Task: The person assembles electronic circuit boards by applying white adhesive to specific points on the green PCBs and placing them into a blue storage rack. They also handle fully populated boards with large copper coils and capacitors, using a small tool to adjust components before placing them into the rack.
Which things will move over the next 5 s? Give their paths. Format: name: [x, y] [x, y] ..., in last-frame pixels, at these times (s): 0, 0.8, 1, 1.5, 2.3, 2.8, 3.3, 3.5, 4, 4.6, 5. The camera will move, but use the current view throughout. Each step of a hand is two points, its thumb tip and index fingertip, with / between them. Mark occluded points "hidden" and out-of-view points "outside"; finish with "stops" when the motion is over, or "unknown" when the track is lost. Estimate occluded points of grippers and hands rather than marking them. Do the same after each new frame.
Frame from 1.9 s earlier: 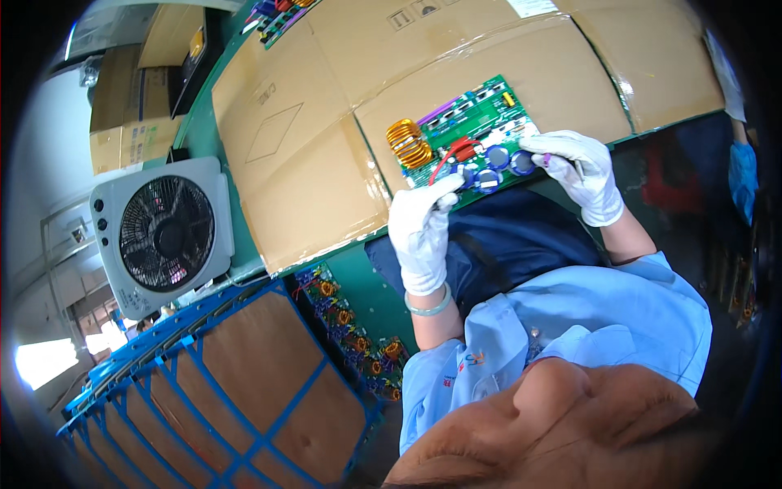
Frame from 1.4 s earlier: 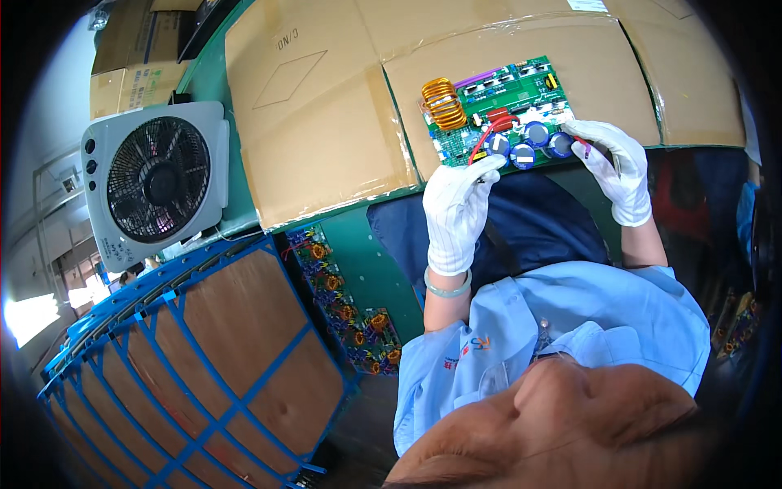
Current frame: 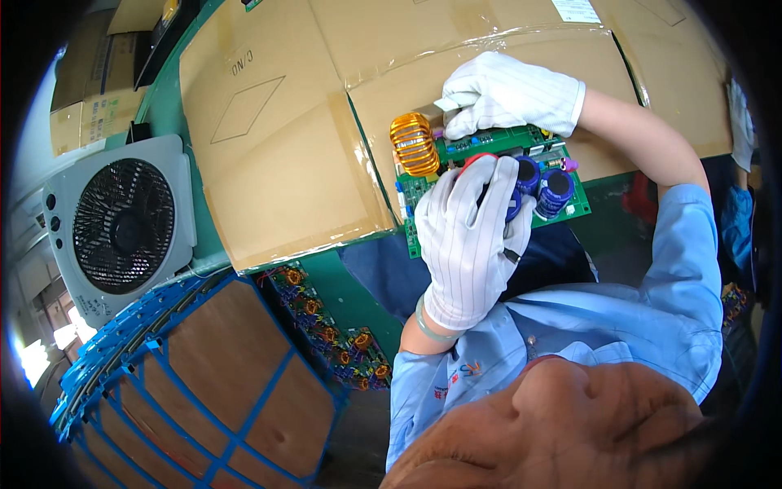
green circuit board with copper coil and blue capacitors: [491, 183] [492, 176] [493, 176] [493, 168] [495, 163] [496, 162] [505, 151] [494, 156] [502, 154] [489, 161] [475, 161]
small flat metal blade tool: [434, 109] [479, 112] [471, 119] [462, 100] [507, 94] [497, 82] [500, 66] [499, 70] [506, 65] [487, 102] [480, 101]
left hand: [520, 208]/[512, 163] [517, 205]/[505, 155] [516, 205]/[505, 155] [514, 202]/[503, 153] [504, 191]/[496, 151] [505, 194]/[496, 151] [494, 179]/[484, 140] [493, 178]/[483, 140] [493, 184]/[482, 144] [478, 168]/[466, 138] [467, 161]/[453, 134]
right hand: [457, 130]/[474, 107] [491, 126]/[502, 105] [496, 123]/[504, 105] [480, 117]/[491, 94] [513, 113]/[541, 88] [508, 101]/[533, 82] [512, 86]/[540, 78] [517, 87]/[544, 80] [526, 81]/[543, 74] [510, 129]/[520, 112] [501, 129]/[504, 114]

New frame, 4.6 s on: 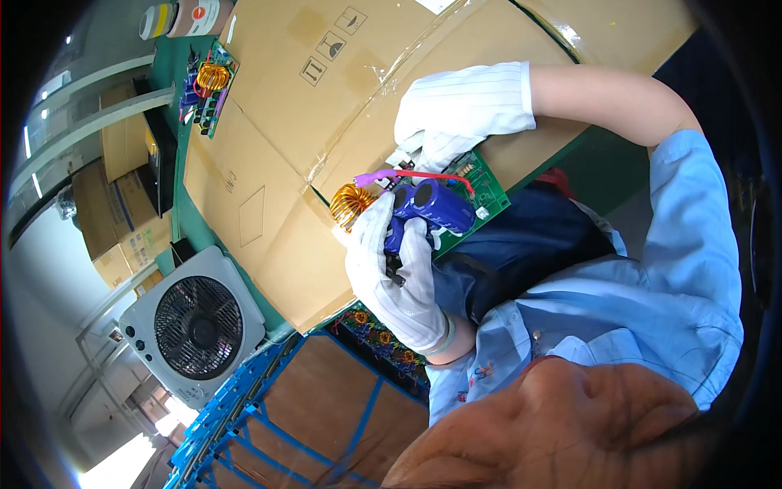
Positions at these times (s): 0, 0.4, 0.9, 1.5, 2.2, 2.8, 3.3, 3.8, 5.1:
green circuit board with copper coil and blue capacitors: [424, 205] [417, 207] [409, 192] [419, 206] [418, 207] [409, 194] [437, 211] [431, 219] [442, 210]
small flat metal blade tool: [398, 155] [395, 154] [396, 104] [411, 125] [402, 116] [409, 128] [433, 46] [436, 31] [441, 39]
left hand: [411, 221]/[388, 203] [402, 218]/[380, 202] [393, 203]/[373, 189] [406, 219]/[368, 204] [401, 227]/[367, 217] [397, 197]/[369, 190] [493, 222]/[460, 212] [373, 289]/[336, 286] [425, 225]/[411, 201]
right hand: [426, 171]/[438, 141] [421, 173]/[429, 147] [417, 151]/[434, 124] [439, 137]/[454, 109] [418, 139]/[433, 132] [439, 152]/[410, 143] [427, 86]/[413, 85] [424, 68]/[409, 72] [428, 79]/[417, 77]

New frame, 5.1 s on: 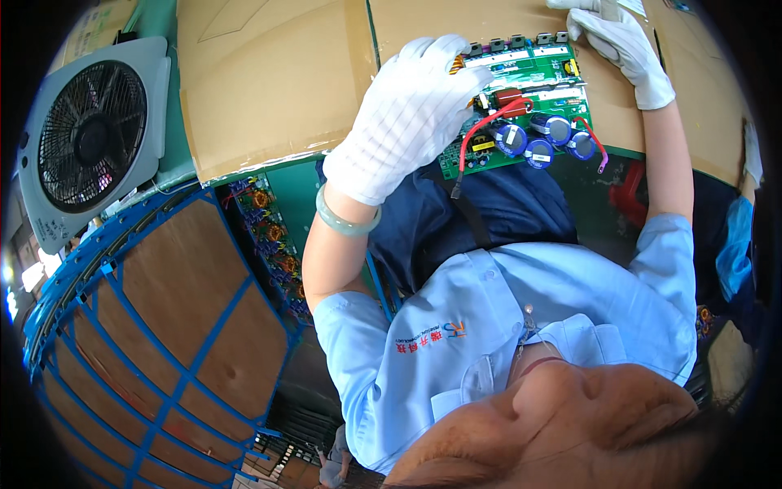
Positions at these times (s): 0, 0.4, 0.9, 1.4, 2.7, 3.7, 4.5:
green circuit board with copper coil and blue capacitors: [506, 105] [493, 96] [390, 42] [396, 45] [389, 43] [396, 42] [408, 47]
small flat metal blade tool: [610, 10] outside outside outside outside stops
left hand: [470, 109]/[484, 75] [439, 86]/[435, 62] [391, 90]/[384, 54] [340, 70]/[373, 45] [392, 112]/[378, 75] [350, 110]/[356, 87] [355, 100]/[363, 78]

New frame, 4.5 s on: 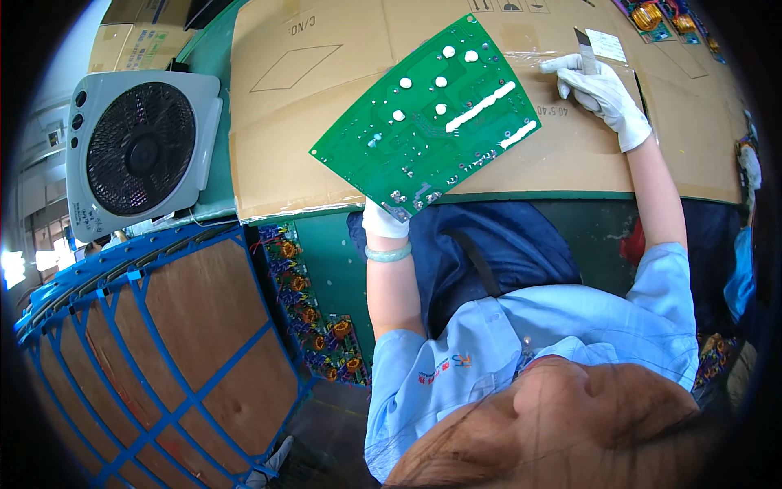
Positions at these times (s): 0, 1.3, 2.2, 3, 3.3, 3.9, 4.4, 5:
green circuit board with copper coil and blue capacitors: [430, 117] [432, 127] [448, 154] [445, 153] [443, 150] [448, 149] [454, 154] [461, 154]
small flat metal blade tool: [586, 51] [585, 51] [562, 120] [550, 116] [559, 110] [575, 98] [588, 88] [575, 91]
left hand: [385, 164]/[392, 145] [379, 163]/[388, 144] [368, 158]/[379, 141] [367, 155]/[378, 139] [362, 156]/[374, 140] [370, 155]/[385, 140] [375, 155]/[390, 140] [386, 153]/[400, 140]
right hand: [562, 71]/[547, 67] [561, 70]/[545, 68] [574, 134]/[562, 108] [563, 126]/[551, 99] [576, 98]/[566, 72] [575, 95]/[569, 77] [563, 88]/[566, 64] [558, 91]/[560, 69]

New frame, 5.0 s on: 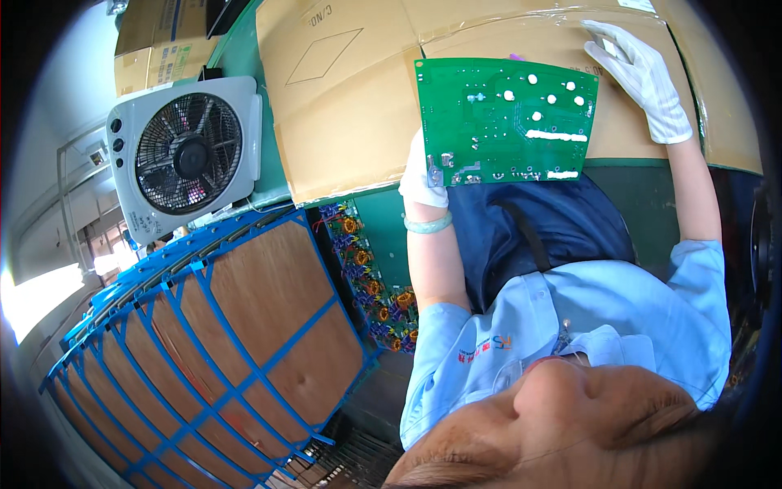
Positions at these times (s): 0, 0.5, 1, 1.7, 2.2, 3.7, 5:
green circuit board with copper coil and blue capacitors: [505, 122] [492, 129] [472, 166] [473, 174] [475, 171] [467, 177] [467, 189]
small flat metal blade tool: [611, 48] [606, 34] [610, 1] hidden hidden hidden hidden
left hand: [429, 128]/[442, 113] [428, 161]/[430, 136] [446, 225]/[436, 207] [467, 227]/[452, 215] [480, 203]/[459, 200] [479, 202]/[460, 201] [476, 221]/[452, 230]
right hand: [593, 48]/[591, 25] [595, 38]/[591, 19] [602, 5]/outside outside stops

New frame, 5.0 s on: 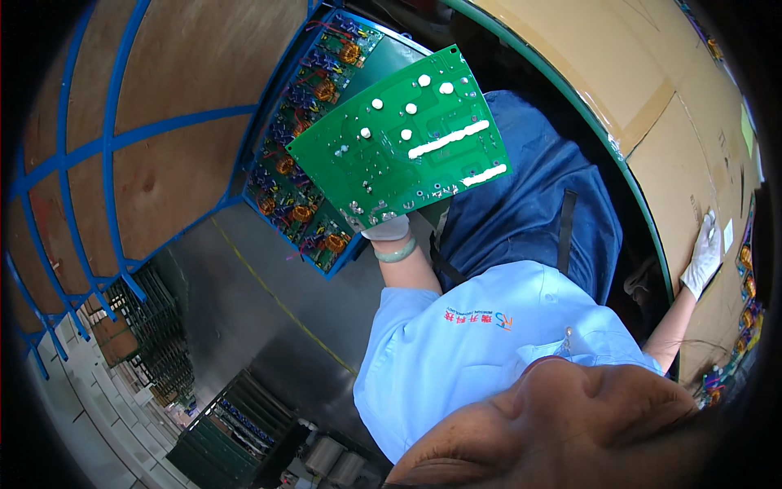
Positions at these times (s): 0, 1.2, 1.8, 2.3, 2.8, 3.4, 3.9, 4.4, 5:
green circuit board with copper coil and blue capacitors: [401, 141] [344, 153] [337, 204] [336, 202] [326, 199] [316, 199] [293, 196] stops
left hand: [383, 174]/[356, 156] [368, 142]/[362, 141] [376, 188]/[357, 190] [373, 187]/[355, 192] [365, 189]/[350, 191] [346, 192]/[332, 192] [323, 115]/[299, 110] [526, 108]/[530, 78] [504, 103]/[510, 81]
right hand: [707, 220]/[714, 213] [709, 217]/[715, 210] [717, 218]/[723, 210] [725, 219]/[730, 211] [723, 229]/[732, 218] [724, 264]/[737, 251] unknown

